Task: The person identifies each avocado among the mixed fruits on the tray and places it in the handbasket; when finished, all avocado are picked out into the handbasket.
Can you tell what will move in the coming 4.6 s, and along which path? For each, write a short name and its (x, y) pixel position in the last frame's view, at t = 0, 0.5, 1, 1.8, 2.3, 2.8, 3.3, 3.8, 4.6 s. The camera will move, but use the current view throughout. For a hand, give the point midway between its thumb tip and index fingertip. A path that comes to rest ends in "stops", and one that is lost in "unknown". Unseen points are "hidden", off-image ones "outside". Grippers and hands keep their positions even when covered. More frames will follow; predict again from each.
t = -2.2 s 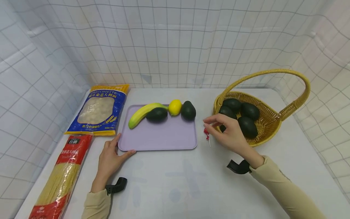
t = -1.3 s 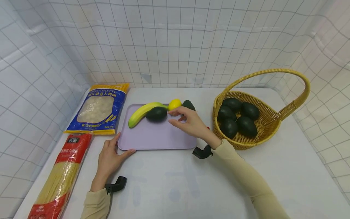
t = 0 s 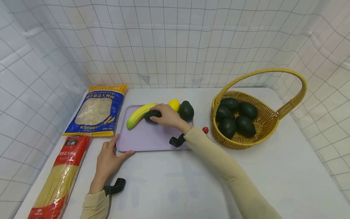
dark green avocado: (154, 116) (154, 116) (154, 117) (153, 124) (157, 129) (161, 135) (167, 131) (184, 122) (223, 114)
right hand: (145, 114) (145, 115) (144, 119) (144, 126) (148, 132) (152, 136) (159, 131) (179, 121) (222, 112)

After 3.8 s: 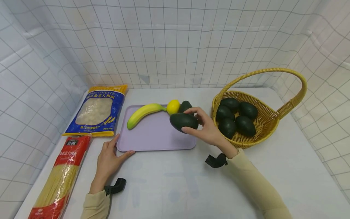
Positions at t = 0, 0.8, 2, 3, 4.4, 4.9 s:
dark green avocado: (184, 122) (223, 114) (249, 122) (246, 131) (242, 134) (242, 135)
right hand: (179, 121) (222, 112) (246, 118) (239, 127) stops

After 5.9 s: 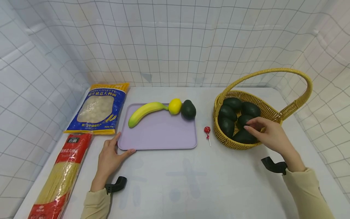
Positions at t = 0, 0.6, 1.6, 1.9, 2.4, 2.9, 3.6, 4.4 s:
dark green avocado: (188, 110) (188, 110) (188, 110) (188, 110) (188, 109) (187, 109) (186, 113) (182, 123)
right hand: (241, 128) (224, 126) (179, 110) (178, 105) (178, 104) (178, 106) (177, 111) (171, 124)

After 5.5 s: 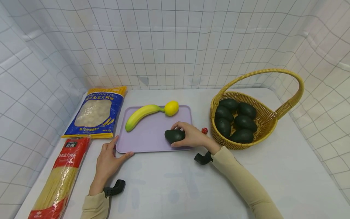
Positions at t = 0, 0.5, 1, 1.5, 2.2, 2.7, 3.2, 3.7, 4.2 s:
dark green avocado: (176, 136) (174, 140) (176, 140) (191, 138) (230, 124) (243, 116) (245, 115) (244, 118) (244, 119)
right hand: (167, 138) (165, 141) (169, 140) (185, 135) (228, 120) (240, 112) (241, 111) (238, 115) (234, 117)

